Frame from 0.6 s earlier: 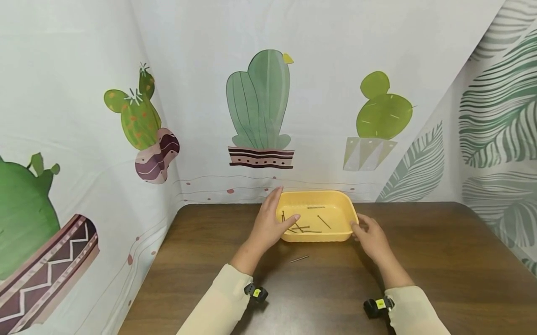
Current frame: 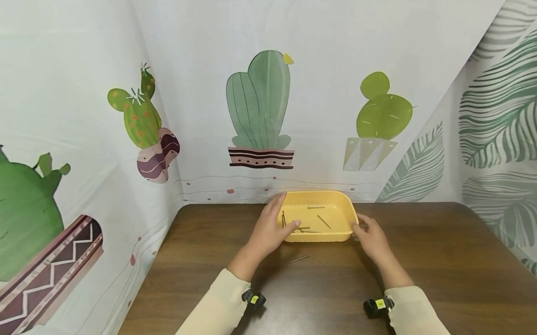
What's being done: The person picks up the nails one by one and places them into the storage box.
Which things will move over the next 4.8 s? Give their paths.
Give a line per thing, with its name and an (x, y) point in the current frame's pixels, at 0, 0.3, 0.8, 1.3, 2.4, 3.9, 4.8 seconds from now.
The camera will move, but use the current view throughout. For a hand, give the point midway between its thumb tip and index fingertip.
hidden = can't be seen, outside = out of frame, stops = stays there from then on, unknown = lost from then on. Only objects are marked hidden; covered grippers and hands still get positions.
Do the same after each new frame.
left hand: (295, 207) (302, 218) (305, 254) (300, 263) (296, 267) (295, 269) (303, 255)

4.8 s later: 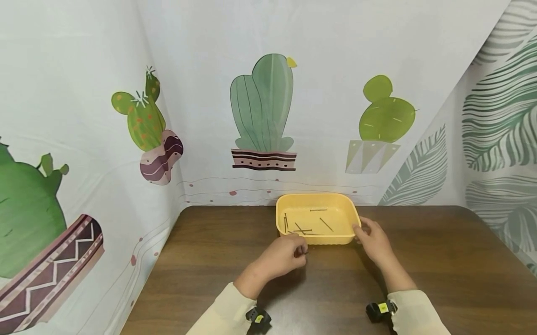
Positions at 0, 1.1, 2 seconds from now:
dark metal nail: (305, 254) (297, 217) (293, 203)
left hand: (305, 257) (299, 221) (295, 207)

